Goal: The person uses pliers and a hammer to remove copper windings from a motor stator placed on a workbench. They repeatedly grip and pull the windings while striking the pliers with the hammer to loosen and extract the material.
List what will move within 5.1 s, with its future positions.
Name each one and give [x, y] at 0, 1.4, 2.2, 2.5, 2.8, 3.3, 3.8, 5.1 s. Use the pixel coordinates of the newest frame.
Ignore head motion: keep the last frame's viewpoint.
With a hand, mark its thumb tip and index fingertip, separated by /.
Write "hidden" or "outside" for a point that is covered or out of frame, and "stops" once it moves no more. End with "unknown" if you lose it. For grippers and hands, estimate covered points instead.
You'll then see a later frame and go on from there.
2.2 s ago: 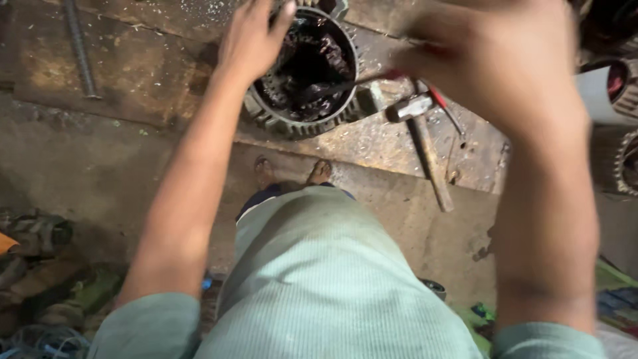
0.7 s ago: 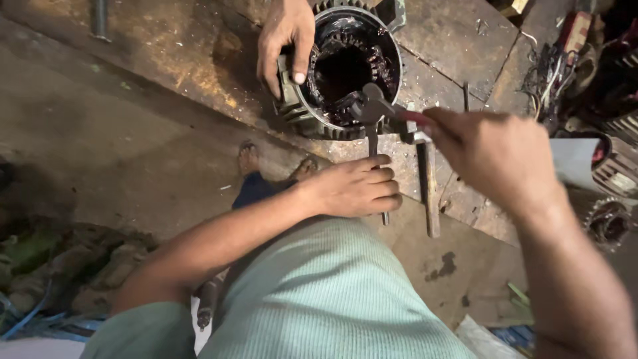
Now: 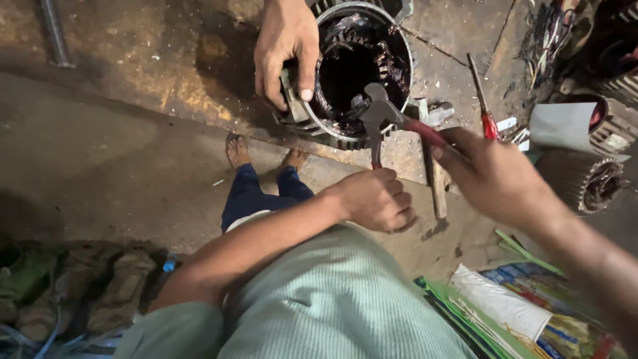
red-handled pliers: [382, 112] [389, 134] [393, 149] [423, 146] [448, 144] [470, 121] stops
red-handled screwdriver: [483, 108] [483, 108] [483, 108] [483, 108] [483, 108] [483, 108] [520, 99] [533, 192]
left hand: [405, 217]/[391, 209] [424, 194]/[442, 178] [422, 196]/[434, 190] [379, 175]/[417, 163] [378, 120]/[348, 112] [345, 109]/[318, 75] [318, 85]/[278, 54] unknown
right hand: [436, 158]/[441, 146] [412, 213]/[404, 217] [375, 211]/[390, 200] [392, 210]/[390, 200] [435, 181]/[433, 178] [472, 128]/[494, 120] [492, 94]/[503, 87] [492, 179]/[464, 154]

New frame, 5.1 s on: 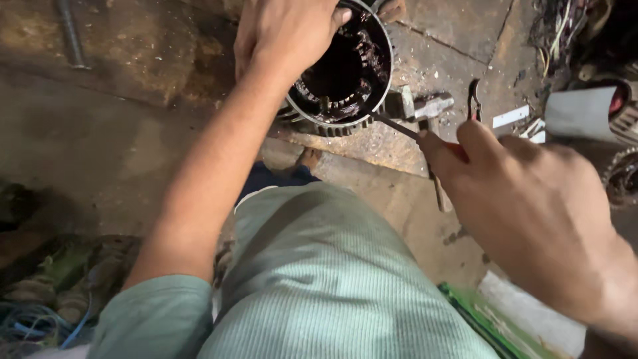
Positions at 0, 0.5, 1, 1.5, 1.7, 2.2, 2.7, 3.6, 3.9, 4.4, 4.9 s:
red-handled pliers: [475, 105] [475, 105] [475, 105] [475, 105] [475, 105] [474, 112] [481, 106] [377, 101] [363, 82] [368, 98] [367, 102]
red-handled screwdriver: [424, 140] [408, 180] [397, 149] [493, 135] [526, 130] [450, 90] stops
round finned motor stator with copper windings: hidden [340, 73] [338, 73] [335, 67] [334, 66] [331, 59] [327, 54] [339, 62] stops
right hand: [470, 160]/[443, 137] [425, 209]/[437, 184] [423, 186]/[419, 155] [413, 80]/[429, 71] [533, 146]/[549, 124] [470, 130]/[475, 122] [482, 128]/[491, 124] [429, 103]/[441, 79] [383, 61]/[395, 53] [431, 126]/[426, 104] [426, 152]/[438, 147]

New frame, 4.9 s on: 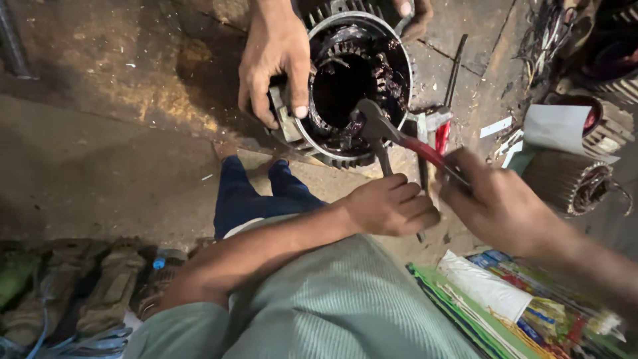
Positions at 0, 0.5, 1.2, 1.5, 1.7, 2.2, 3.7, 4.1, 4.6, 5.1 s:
red-handled pliers: [380, 128] [381, 133] [397, 137] [400, 151] [392, 152] [365, 134] [494, 121] [469, 115] stops
red-handled screwdriver: [447, 108] [447, 108] [447, 108] [447, 108] [447, 108] [447, 108] [447, 108] [447, 108] [445, 106] [469, 175]
round finned motor stator with copper windings: [353, 86] [353, 86] [349, 84] [352, 85] [351, 85] [351, 85] [351, 85] [340, 76] [346, 80] [323, 68]
left hand: [425, 211]/[424, 211] [436, 200]/[452, 177] [442, 203]/[461, 185] [443, 196]/[443, 192] [416, 191]/[430, 183] [347, 139]/[333, 87] [320, 106]/[324, 52] [361, 100]/[390, 78] [362, 97]/[388, 80] [359, 88]/[357, 83]
right hand: [441, 186]/[451, 179] [436, 219]/[450, 236] [432, 217]/[432, 227] [397, 226]/[401, 216] [386, 216]/[399, 191] [408, 167]/[416, 166] [511, 157]/[523, 150] [468, 143]/[475, 136] [433, 128]/[449, 112] [469, 203]/[478, 184]

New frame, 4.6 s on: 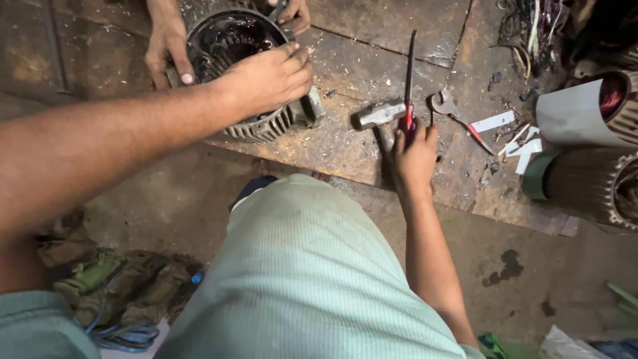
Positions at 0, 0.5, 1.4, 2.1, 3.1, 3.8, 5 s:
red-handled pliers: [449, 110] [449, 110] [449, 110] [449, 110] [448, 111] [473, 131] [356, 152]
red-handled screwdriver: [408, 102] [413, 161] [293, 181] [293, 172] [413, 99] stops
round finned motor stator with copper windings: [244, 68] [249, 70] [242, 71] [236, 71] [230, 68] stops
left hand: [286, 91]/[310, 73] [298, 88]/[299, 85] [263, 68]/[253, 70] [248, 73]/[248, 70] [262, 108]/[254, 99] [229, 129]/[226, 115] [213, 77]/[205, 42]
right hand: [399, 125]/[419, 108] [417, 193]/[432, 173] [311, 212]/[314, 179] [308, 217]/[315, 188] [418, 148]/[438, 139] [454, 185]/[457, 189] [360, 182]/[372, 164]

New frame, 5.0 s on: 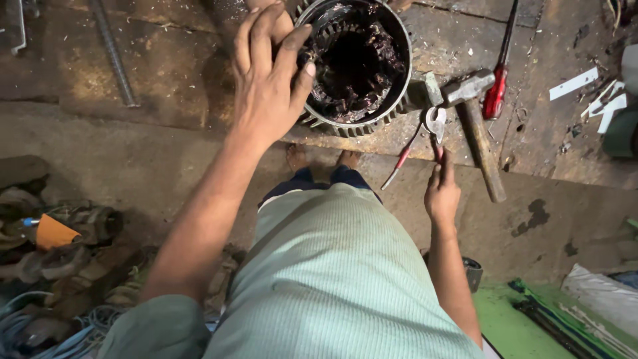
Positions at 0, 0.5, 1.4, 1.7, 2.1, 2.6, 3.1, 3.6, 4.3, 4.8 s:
left hand: [308, 68]/[303, 31] [303, 71]/[306, 35] [315, 69]/[307, 5] [309, 71]/[301, 24] [309, 74]/[314, 31] [311, 71]/[328, 20] [316, 63]/[330, 8] [301, 19]/outside [301, 26]/outside [303, 32]/[334, 5]

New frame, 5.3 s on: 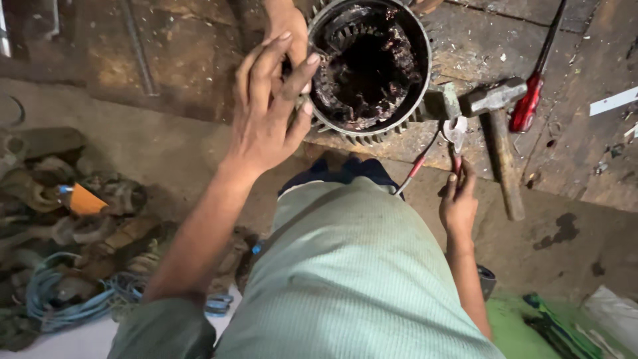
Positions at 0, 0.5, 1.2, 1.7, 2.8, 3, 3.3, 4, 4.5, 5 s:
left hand: [308, 100]/[312, 60] [316, 99]/[318, 77] [311, 94]/[313, 68] [315, 91]/[314, 69] [369, 109]/[311, 37] [365, 112]/[314, 39] [325, 89]/[310, 39] [329, 40]/[334, 26] [352, 49]/[349, 37] [347, 61]/[342, 49]

